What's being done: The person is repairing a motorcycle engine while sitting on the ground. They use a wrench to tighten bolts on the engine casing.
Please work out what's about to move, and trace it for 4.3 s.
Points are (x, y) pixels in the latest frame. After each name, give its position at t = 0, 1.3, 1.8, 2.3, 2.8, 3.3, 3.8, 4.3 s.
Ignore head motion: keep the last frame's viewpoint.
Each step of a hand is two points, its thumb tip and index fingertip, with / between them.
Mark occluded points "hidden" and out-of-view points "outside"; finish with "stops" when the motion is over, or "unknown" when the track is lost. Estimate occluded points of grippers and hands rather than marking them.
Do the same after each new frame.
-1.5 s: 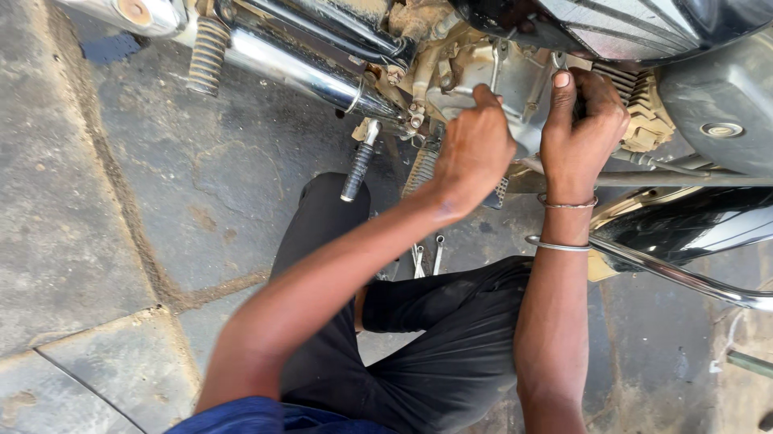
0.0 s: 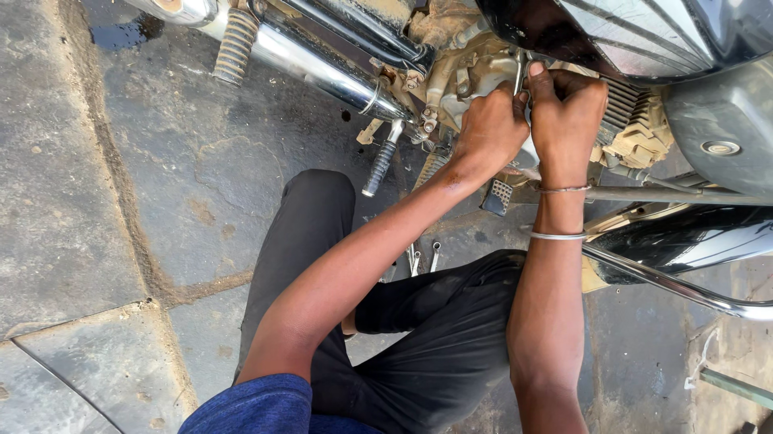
small steel wrench: (518, 80) (518, 73) (514, 64) (525, 84) (507, 73) (518, 70) (527, 72) (526, 69)
steel combination wrench: (535, 63) (533, 65) (529, 60) (592, 82) (542, 68) (560, 63) (532, 87) (529, 83)
left hand: (522, 99)/(515, 104) (522, 96)/(510, 117) (514, 71)/(508, 113) (524, 94)/(516, 127) (512, 77)/(518, 107) (516, 76)/(525, 95) (527, 84)/(530, 115) (526, 75)/(518, 102)
right hand: (533, 65)/(534, 90) (531, 72)/(535, 70) (537, 73)/(540, 67) (578, 91)/(572, 94) (538, 74)/(539, 90) (533, 60)/(534, 79) (533, 104)/(554, 62) (522, 109)/(549, 67)

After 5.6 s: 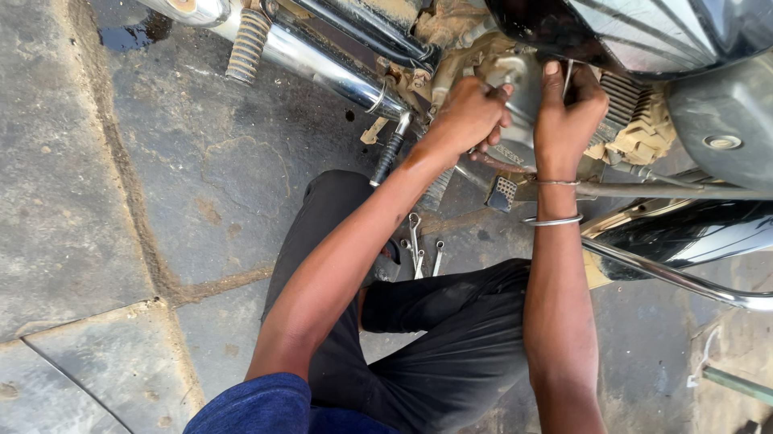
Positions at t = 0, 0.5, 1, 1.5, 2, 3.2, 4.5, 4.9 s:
small steel wrench: (493, 89) (512, 64) (514, 61) (519, 58) (520, 58) (518, 54) (509, 60) (507, 59)
steel combination wrench: (568, 80) (532, 75) (511, 108) (520, 105) (522, 105) (526, 66) (553, 67) (557, 68)
left hand: (509, 91)/(505, 124) (513, 69)/(510, 91) (512, 66)/(516, 95) (518, 61)/(518, 95) (518, 65)/(520, 90) (517, 63)/(496, 95) (506, 72)/(489, 102) (503, 70)/(489, 100)
right hand: (547, 69)/(552, 86) (534, 80)/(525, 75) (521, 68)/(512, 78) (536, 67)/(520, 88) (532, 73)/(521, 93) (533, 63)/(521, 96) (537, 65)/(540, 64) (539, 65)/(543, 63)

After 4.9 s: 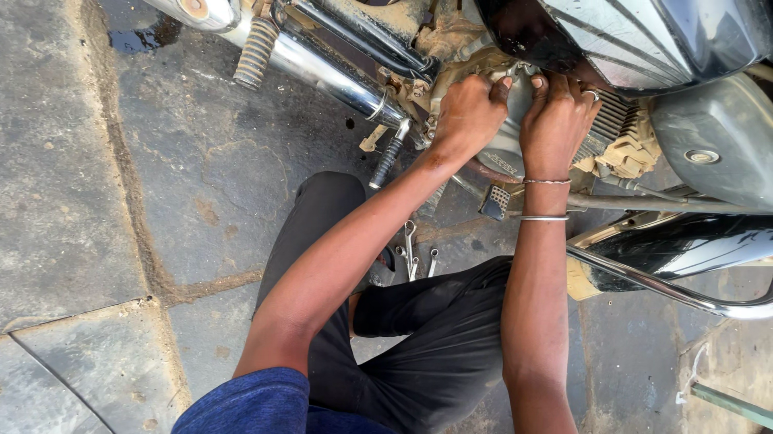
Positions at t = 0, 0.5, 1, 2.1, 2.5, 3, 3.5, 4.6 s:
small steel wrench: (510, 72) (519, 70) (517, 62) hidden hidden hidden (421, 96) (515, 80)
steel combination wrench: (558, 82) (562, 83) (557, 81) (556, 80) (556, 73) (540, 80) hidden (555, 82)
left hand: (506, 84)/(491, 112) (518, 74)/(510, 108) (510, 79)/(509, 95) (515, 74)/(505, 92) (510, 68)/(515, 84) (511, 77)/(515, 84) (457, 50)/(462, 62) (524, 80)/(520, 99)

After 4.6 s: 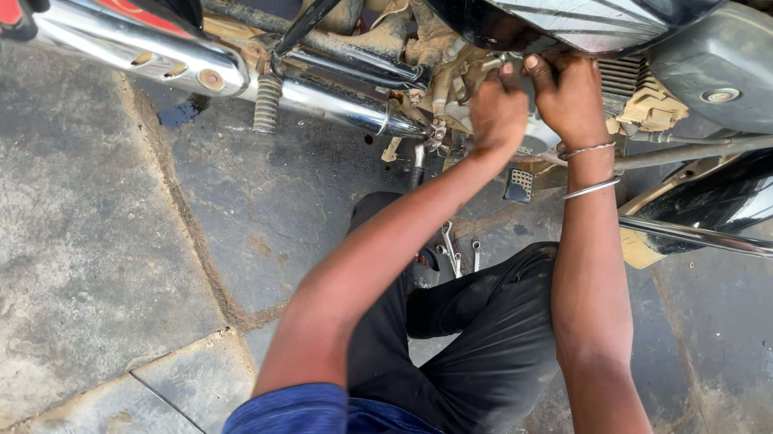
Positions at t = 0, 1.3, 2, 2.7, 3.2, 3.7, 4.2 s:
small steel wrench: (504, 63) (509, 57) (507, 54) (515, 56) (509, 54) (513, 58) (515, 51)
steel combination wrench: (541, 57) (530, 75) (532, 67) (527, 69) (531, 75) (537, 74) (550, 72)
left hand: (511, 61)/(514, 80) (509, 60)/(514, 90) (512, 63)/(518, 91) (517, 62)/(514, 93) (511, 61)/(516, 89) (516, 63)/(517, 99) (518, 58)/(516, 95)
right hand: (529, 59)/(533, 64) (535, 72)/(528, 97) (537, 58)/(537, 73) (533, 66)/(535, 85) (542, 67)/(536, 92) (536, 51)/(541, 85) (543, 51)/(547, 66)

